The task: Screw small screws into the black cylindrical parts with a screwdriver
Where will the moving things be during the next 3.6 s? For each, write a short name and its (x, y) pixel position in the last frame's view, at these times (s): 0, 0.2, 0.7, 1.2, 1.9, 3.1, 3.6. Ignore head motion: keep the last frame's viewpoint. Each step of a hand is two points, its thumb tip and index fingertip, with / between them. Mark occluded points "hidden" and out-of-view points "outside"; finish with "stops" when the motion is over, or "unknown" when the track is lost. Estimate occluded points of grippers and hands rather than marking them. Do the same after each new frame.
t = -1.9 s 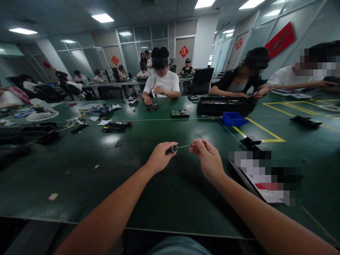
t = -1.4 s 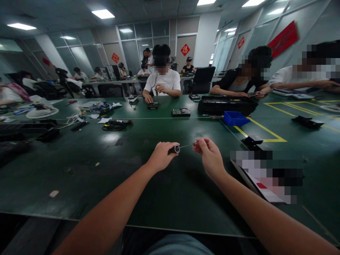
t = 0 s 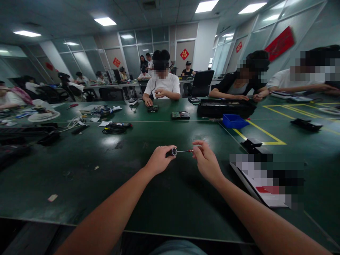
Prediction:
black cylindrical part with silver rim: (172, 152) (172, 152) (172, 154) (173, 155) (165, 145) (157, 143) (101, 145)
left hand: (174, 156)/(177, 148) (175, 156)/(178, 147) (172, 156)/(177, 149) (173, 158)/(179, 150) (169, 147)/(168, 141) (158, 139)/(161, 139) (103, 140)/(105, 138)

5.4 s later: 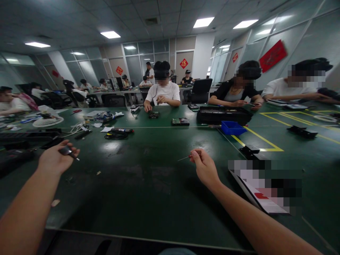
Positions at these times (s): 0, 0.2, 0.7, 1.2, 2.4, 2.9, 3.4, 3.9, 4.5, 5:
black cylindrical part with silver rim: (66, 151) (99, 143) (162, 150) (167, 158) (170, 159) (170, 160) (172, 158) (172, 161) (174, 162) (167, 154)
left hand: (74, 145)/(73, 141) (100, 140)/(101, 134) (163, 151)/(167, 143) (169, 163)/(173, 156) (173, 164)/(176, 156) (173, 165)/(176, 157) (175, 162)/(178, 154) (175, 166)/(178, 158) (175, 167)/(178, 159) (172, 156)/(171, 150)
right hand: (194, 151)/(190, 154) (194, 151)/(191, 154) (195, 151)/(192, 153) (188, 154)/(187, 160) (188, 156)/(186, 156) (191, 154)/(186, 157) (196, 149)/(192, 152) (197, 149)/(194, 153) (193, 152)/(191, 156) (194, 151)/(192, 154)

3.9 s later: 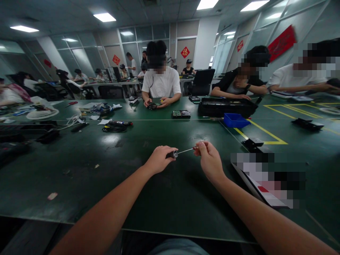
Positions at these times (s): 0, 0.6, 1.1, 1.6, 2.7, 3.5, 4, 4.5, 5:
black cylindrical part with silver rim: (173, 154) (174, 155) (167, 147) (177, 157) (90, 142) hidden hidden hidden (159, 143)
left hand: (175, 159)/(179, 151) (175, 160)/(179, 152) (173, 149)/(171, 143) (179, 159)/(179, 154) (91, 138)/(93, 138) unknown

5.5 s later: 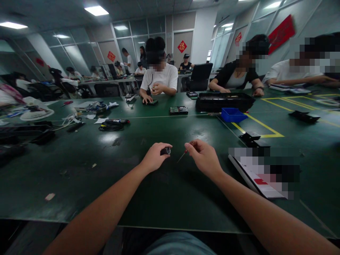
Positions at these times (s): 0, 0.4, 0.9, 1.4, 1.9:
small red-handled screwdriver: (185, 152) (188, 145) (186, 145) (185, 147) (185, 148)
right hand: (187, 144)/(187, 150) (194, 140)/(192, 140) (190, 141)/(189, 145) (187, 145)/(186, 144) (190, 143)/(185, 146)

